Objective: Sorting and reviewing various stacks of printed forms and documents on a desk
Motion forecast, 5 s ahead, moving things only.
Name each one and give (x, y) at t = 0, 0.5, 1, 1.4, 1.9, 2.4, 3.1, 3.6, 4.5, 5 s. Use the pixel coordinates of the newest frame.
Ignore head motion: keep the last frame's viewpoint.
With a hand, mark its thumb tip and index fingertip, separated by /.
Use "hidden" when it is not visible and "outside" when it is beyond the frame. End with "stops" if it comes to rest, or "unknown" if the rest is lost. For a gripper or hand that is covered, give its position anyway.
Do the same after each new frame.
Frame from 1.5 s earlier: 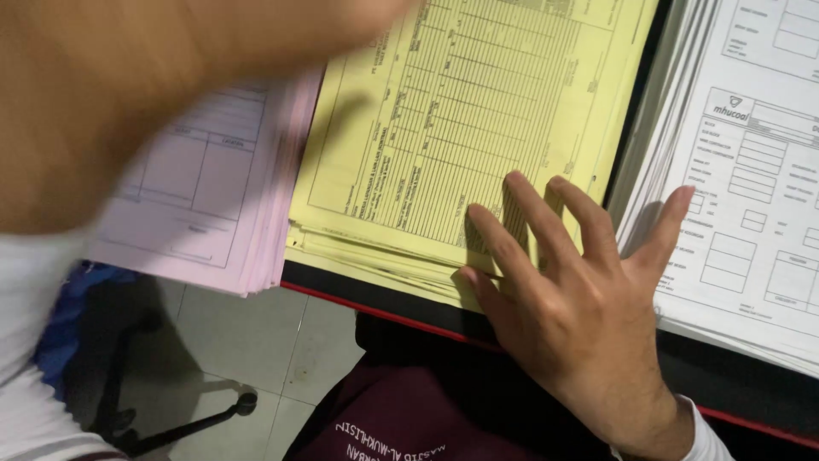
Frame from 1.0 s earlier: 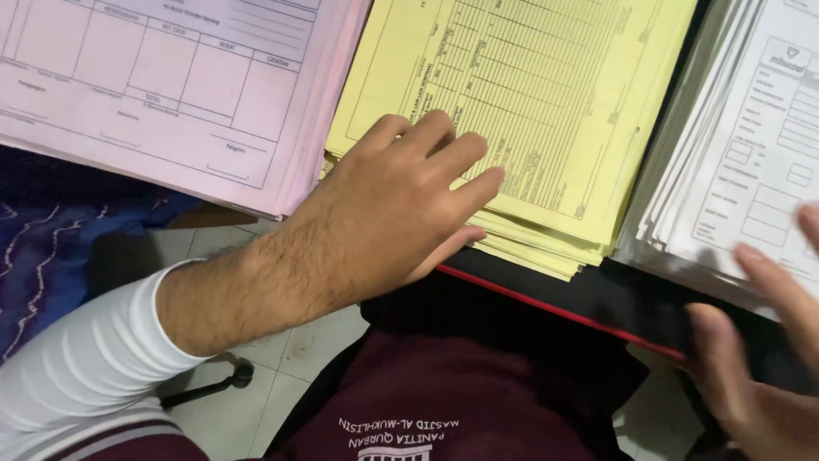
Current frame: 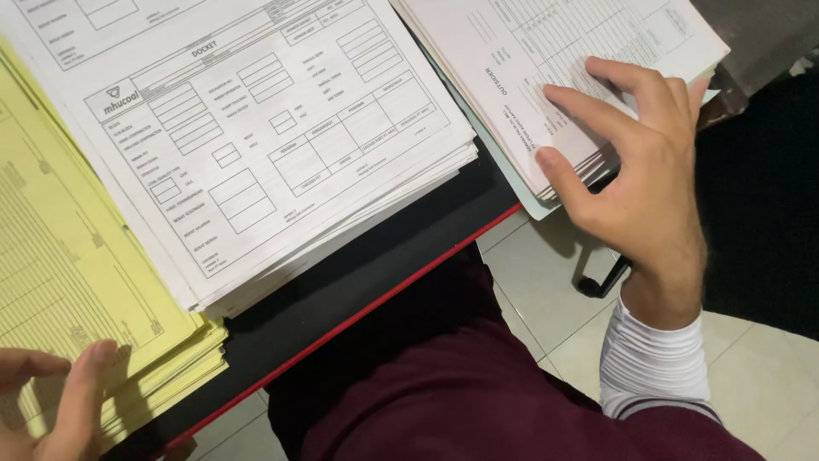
white OUTSIDER form sheet: (563, 61) (563, 61) (563, 61) (563, 61) (564, 40) (562, 41) (564, 26) (527, 79) (274, 70) (279, 79)
left hand: (108, 343)/(68, 370) (105, 352)/(59, 367) (108, 347)/(57, 370) (111, 345)/(56, 369) (110, 346)/(62, 371) (109, 346)/(61, 369) (112, 345)/(52, 358) (220, 317)/(162, 314) (243, 296)/(106, 233) (228, 276)/(134, 244)
right hand: (539, 151)/(548, 97) (616, 127)/(578, 80) (538, 148)/(560, 126) (527, 160)/(558, 123) (631, 125)/(586, 94) (610, 127)/(596, 135) (611, 128)/(595, 115) (556, 240)/(588, 222) (323, 190)/(280, 201) (334, 200)/(291, 191)

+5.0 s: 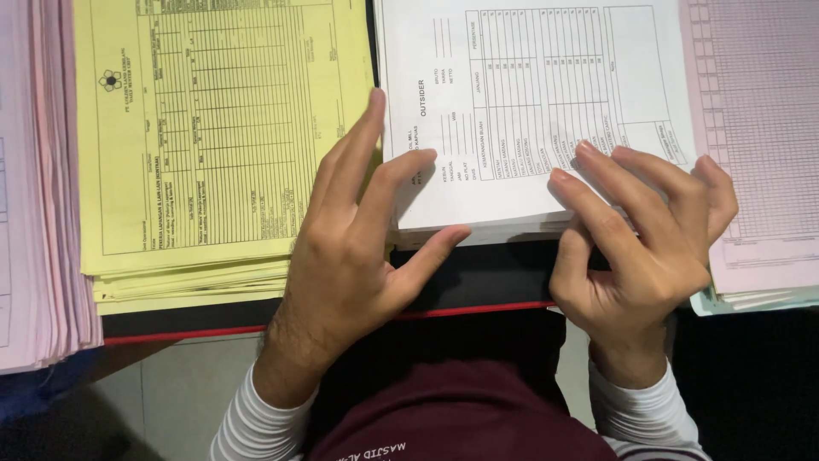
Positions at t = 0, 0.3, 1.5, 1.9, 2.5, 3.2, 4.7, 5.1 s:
white OUTSIDER form sheet: (535, 79) (535, 80) (506, 65) stops
left hand: (468, 226)/(428, 161) (467, 224)/(431, 159) (478, 332)/(468, 208) unknown

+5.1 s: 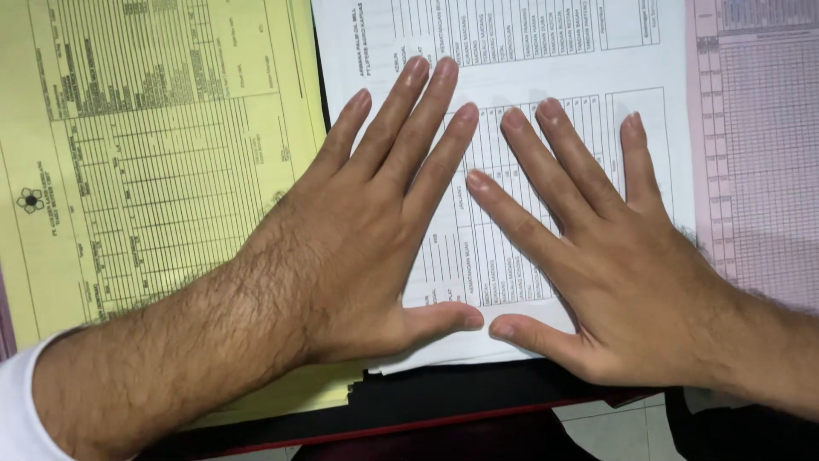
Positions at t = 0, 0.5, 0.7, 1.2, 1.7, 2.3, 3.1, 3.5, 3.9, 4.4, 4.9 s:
pink grid form sheet: (760, 147) (760, 147) (760, 147) (760, 147) (760, 170) (749, 158) (755, 157) (759, 155) (774, 161) (806, 220) (518, 239)
left hand: (487, 320)/(472, 106) (506, 344)/(499, 203) (508, 346)/(505, 206) (507, 347)/(567, 249) (532, 378)/(570, 252) (811, 429)/outside outside outside outside outside outside
right hand: (489, 332)/(473, 176) (506, 371)/(489, 243) (514, 388)/(505, 269) (756, 375)/outside outside outside outside outside outside outside outside/(656, 421)

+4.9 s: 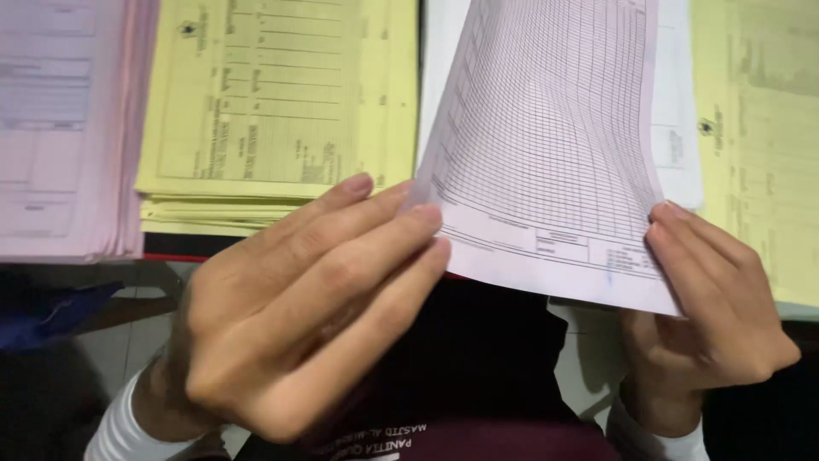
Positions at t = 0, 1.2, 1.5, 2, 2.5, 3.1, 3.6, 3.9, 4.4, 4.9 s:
pink grid form sheet: (550, 128) (105, 82) (107, 90) (118, 88) (131, 86) (148, 100) stops
left hand: (431, 262)/(443, 247) outside outside outside outside (77, 270)/(81, 218) outside (69, 211)/outside (86, 221)/outside (70, 220)/(11, 135)
right hand: (641, 286)/(658, 230) (134, 213)/(56, 172) (147, 228)/(67, 182) (169, 253)/(53, 182) (159, 270)/(93, 183) outside outside outside (6, 63)/outside (197, 291)/(137, 209)

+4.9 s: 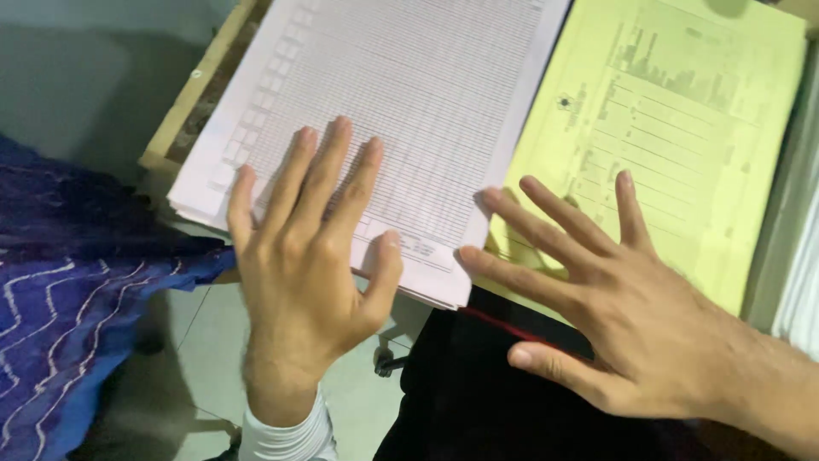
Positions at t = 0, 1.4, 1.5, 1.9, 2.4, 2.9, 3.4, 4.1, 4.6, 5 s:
yellow form sheet with flower logo: hidden outside outside outside outside outside (746, 192) (727, 176) (741, 166) (741, 166)
left hand: (396, 236)/(377, 143) (800, 358)/outside outside outside outside outside (800, 331)/outside (756, 337)/(763, 291) (738, 347)/(755, 289) (740, 346)/(761, 286)
right hand: (514, 354)/(463, 247) outside outside outside outside outside outside (790, 363)/(806, 327) (813, 387)/(812, 277) (802, 356)/outside

